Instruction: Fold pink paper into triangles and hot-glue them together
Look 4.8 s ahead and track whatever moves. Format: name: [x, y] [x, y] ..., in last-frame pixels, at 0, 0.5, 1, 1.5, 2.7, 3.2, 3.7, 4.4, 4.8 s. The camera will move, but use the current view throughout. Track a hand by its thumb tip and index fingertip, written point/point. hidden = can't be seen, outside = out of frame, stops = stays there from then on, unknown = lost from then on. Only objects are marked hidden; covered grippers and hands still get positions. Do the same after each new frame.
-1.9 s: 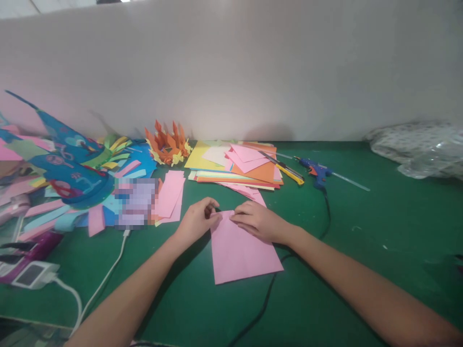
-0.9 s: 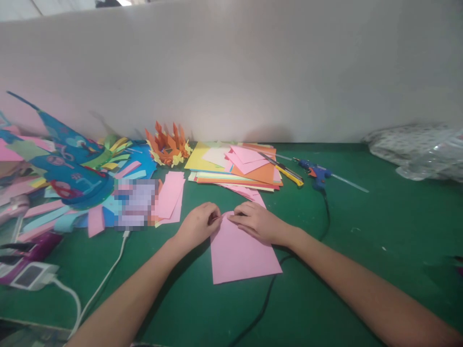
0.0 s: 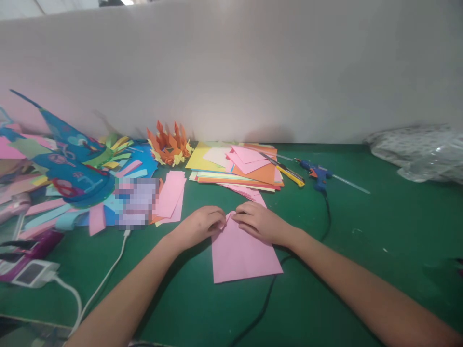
left hand: [221, 225]/[224, 229] [222, 226]/[225, 232] [222, 222]/[226, 225] [217, 220]/[221, 222] [220, 229]/[220, 234] [218, 229]/[219, 236] [216, 222]/[221, 234] [225, 220]/[227, 222] [224, 220]/[233, 214]
right hand: [239, 225]/[231, 221] [239, 224]/[232, 220] [239, 225]/[230, 217] [239, 225]/[230, 217] [239, 225]/[230, 217] [239, 225]/[230, 217] [239, 226]/[229, 217] [239, 224]/[233, 217] [240, 223]/[241, 219]

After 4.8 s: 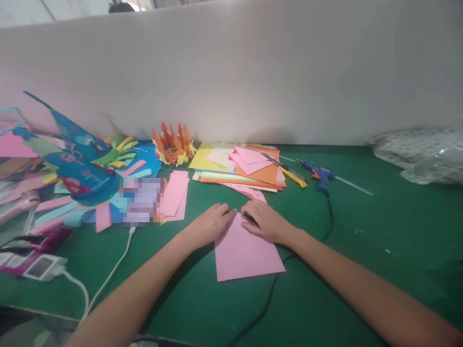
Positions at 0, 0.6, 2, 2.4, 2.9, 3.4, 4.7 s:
pink paper sheet: [247, 246] [248, 249] [246, 244] [246, 244] [247, 245] [245, 243] [242, 224]
left hand: [228, 219]/[236, 213] [226, 223]/[227, 224] [240, 235]/[236, 230] [235, 227]/[240, 224] [236, 228]/[237, 223] [230, 234]/[225, 226] [231, 247]/[240, 251]
right hand: [244, 222]/[244, 219] [242, 224]/[234, 217] [244, 217]/[236, 209] [242, 218]/[239, 213] [242, 220]/[236, 212] [249, 211]/[239, 205] [257, 234]/[244, 217]

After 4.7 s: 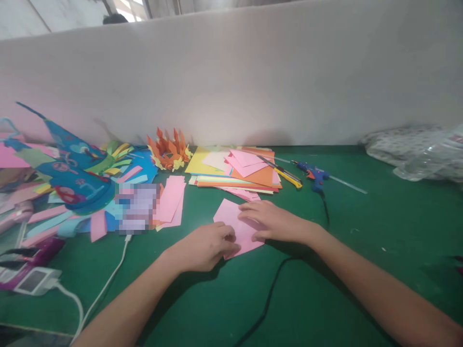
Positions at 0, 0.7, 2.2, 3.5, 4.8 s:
pink paper sheet: [238, 228] [232, 228] [233, 225] [229, 232] [229, 233]
left hand: [228, 252]/[236, 256] [245, 266]/[242, 252] [250, 260]/[243, 238] [249, 259]/[229, 212] [250, 258]/[228, 212]
right hand: [253, 237]/[240, 221] [260, 225]/[259, 222] [248, 213]/[250, 187] [239, 232]/[230, 231] [238, 235]/[231, 231]

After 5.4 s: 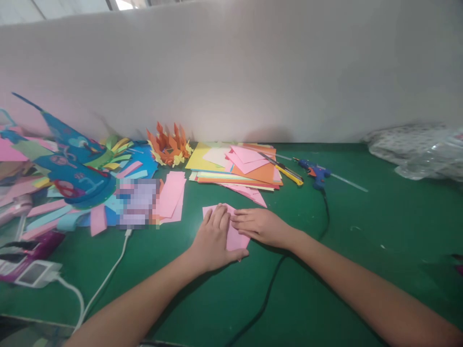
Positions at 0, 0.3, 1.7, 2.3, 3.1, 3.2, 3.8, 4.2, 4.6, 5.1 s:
left hand: [249, 254]/[233, 214] [249, 254]/[233, 214] [250, 255]/[232, 211] [250, 255]/[232, 211] [249, 254]/[235, 210] [238, 231]/[225, 201] [213, 209]/[214, 198] [232, 223]/[230, 226] [227, 227]/[231, 231] [227, 231]/[231, 234]
right hand: [240, 231]/[231, 227] [240, 231]/[230, 226] [242, 214]/[234, 214] [263, 219]/[257, 228] [243, 225]/[234, 223] [243, 229]/[232, 225] stops

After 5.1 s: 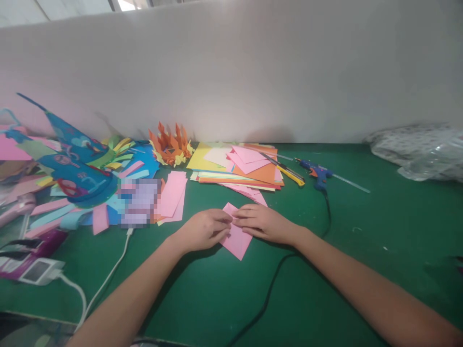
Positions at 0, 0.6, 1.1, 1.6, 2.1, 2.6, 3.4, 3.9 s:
left hand: [228, 231]/[232, 234] [228, 232]/[234, 235] [227, 229]/[231, 236] [227, 231]/[232, 236] [225, 229]/[232, 231] [226, 218]/[231, 215] [220, 222]/[221, 226] [208, 228]/[219, 222]

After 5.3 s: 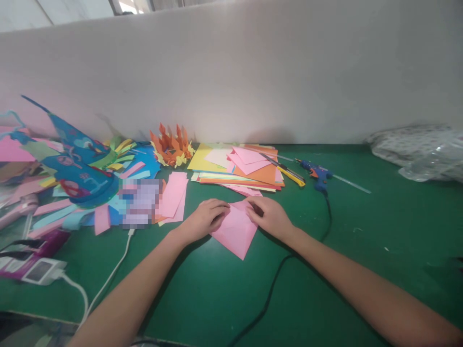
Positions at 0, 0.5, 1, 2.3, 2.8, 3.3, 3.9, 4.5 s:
right hand: [248, 209]/[243, 205] [246, 208]/[241, 206] [247, 214]/[240, 214] [252, 211]/[247, 217] [246, 211]/[236, 208] [249, 208]/[246, 213] [245, 211]/[246, 207] [240, 216]/[236, 212]

